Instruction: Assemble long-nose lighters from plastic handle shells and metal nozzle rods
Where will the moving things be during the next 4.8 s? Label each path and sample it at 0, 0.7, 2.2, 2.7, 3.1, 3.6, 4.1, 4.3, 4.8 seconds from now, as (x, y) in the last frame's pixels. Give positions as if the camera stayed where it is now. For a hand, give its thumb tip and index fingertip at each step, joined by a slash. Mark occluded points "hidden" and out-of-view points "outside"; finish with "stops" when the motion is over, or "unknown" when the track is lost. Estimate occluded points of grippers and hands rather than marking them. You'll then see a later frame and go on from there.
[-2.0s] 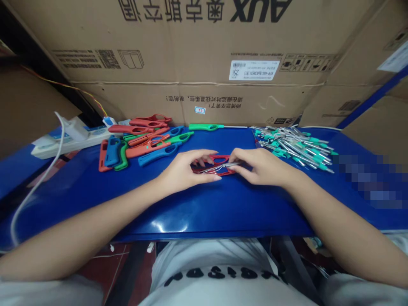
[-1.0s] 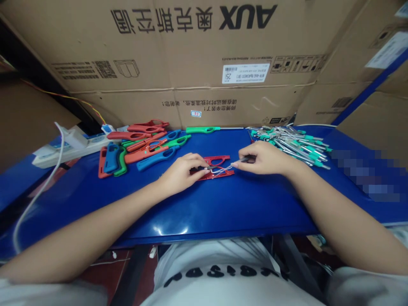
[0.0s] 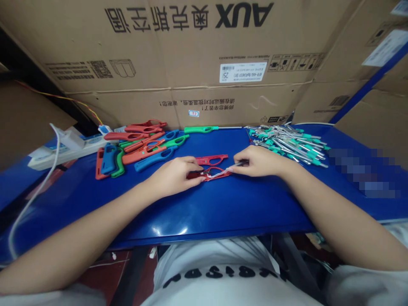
metal nozzle rod with green tip and wires: (238, 166) (238, 167) (233, 174) (232, 173) (232, 173) (236, 172) (236, 175) hidden hidden
left hand: (204, 178)/(206, 174) (201, 182)/(206, 179) (202, 181)/(207, 178) (202, 181)/(206, 178) (202, 181)/(207, 178) (208, 184)/(216, 172) (209, 183)/(213, 182) stops
right hand: (229, 171)/(247, 169) (228, 172)/(247, 170) (233, 174)/(236, 175) (233, 173)/(234, 177) (236, 172)/(236, 177) (228, 183)/(229, 172) (228, 182)/(228, 182) (224, 179)/(231, 182) (228, 180)/(224, 181)

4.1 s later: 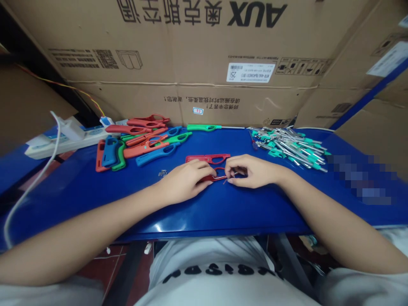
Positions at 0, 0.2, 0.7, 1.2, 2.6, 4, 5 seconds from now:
metal nozzle rod with green tip and wires: (238, 174) hidden hidden hidden (251, 170) (251, 170) hidden
small green plastic trigger: hidden hidden hidden hidden (260, 145) (232, 165) (220, 171)
right hand: (230, 181)/(230, 181) (226, 178)/(233, 181) (230, 179)/(225, 180) (229, 179)/(222, 179) (261, 152)/(260, 154) (230, 160)/(234, 163) (229, 170)/(226, 175)

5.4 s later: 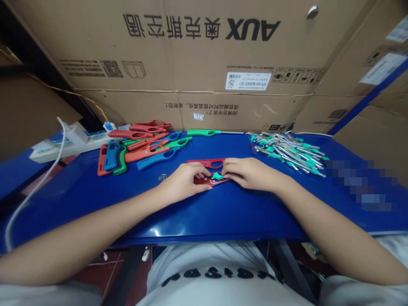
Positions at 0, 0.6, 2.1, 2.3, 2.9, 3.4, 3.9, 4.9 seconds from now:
right hand: (227, 175)/(224, 179) (227, 176)/(226, 179) (223, 179)/(223, 183) (223, 180)/(223, 184) (220, 182)/(216, 177) (229, 180)/(224, 175) (231, 178)/(230, 177) (259, 145)/(259, 145)

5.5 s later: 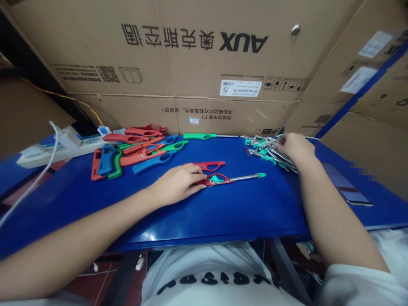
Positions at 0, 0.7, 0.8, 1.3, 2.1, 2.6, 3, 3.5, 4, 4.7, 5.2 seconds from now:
left hand: (204, 186)/(208, 181) (211, 175)/(209, 175) (209, 170)/(204, 173) (207, 165)/(207, 174) (212, 177)/(209, 174) stops
right hand: (274, 148)/(275, 146) (212, 175)/(210, 170) (213, 181)/(210, 176) (212, 173)/(215, 173) stops

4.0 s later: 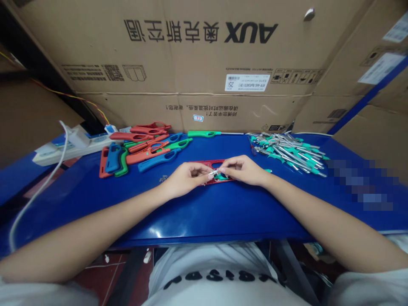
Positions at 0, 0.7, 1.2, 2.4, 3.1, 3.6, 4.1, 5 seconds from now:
metal nozzle rod with green tip and wires: (268, 172) (268, 172) (268, 172) (268, 172) (268, 172) (268, 172) (268, 172) (259, 170)
right hand: (218, 171)/(218, 174) (218, 170)/(219, 173) (218, 170)/(218, 174) (217, 168)/(221, 172) (215, 173)/(221, 174) (217, 167)/(220, 169) (221, 158)/(222, 165) (216, 174)/(214, 166)

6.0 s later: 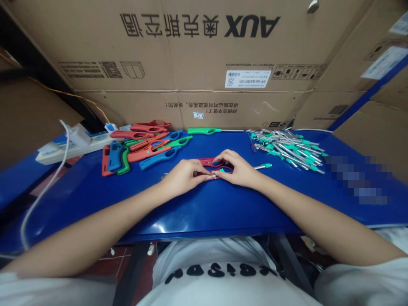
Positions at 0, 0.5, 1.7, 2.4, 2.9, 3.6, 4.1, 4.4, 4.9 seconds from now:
metal nozzle rod with green tip and wires: (258, 167) (260, 167) hidden hidden hidden hidden (237, 170) stops
left hand: (213, 178)/(215, 176) (210, 176)/(213, 175) (211, 179)/(221, 177) (211, 180)/(225, 177) (211, 180)/(224, 176) (211, 180)/(221, 177) (208, 172)/(213, 170) (199, 165)/(199, 164) (195, 166)/(199, 165)
right hand: (216, 173)/(214, 165) (219, 162)/(218, 162) (228, 177)/(226, 175) (229, 172)/(227, 173) (231, 172)/(228, 173) (229, 174)/(224, 175) (236, 167)/(236, 168) (233, 170)/(236, 170) (231, 173)/(237, 172)

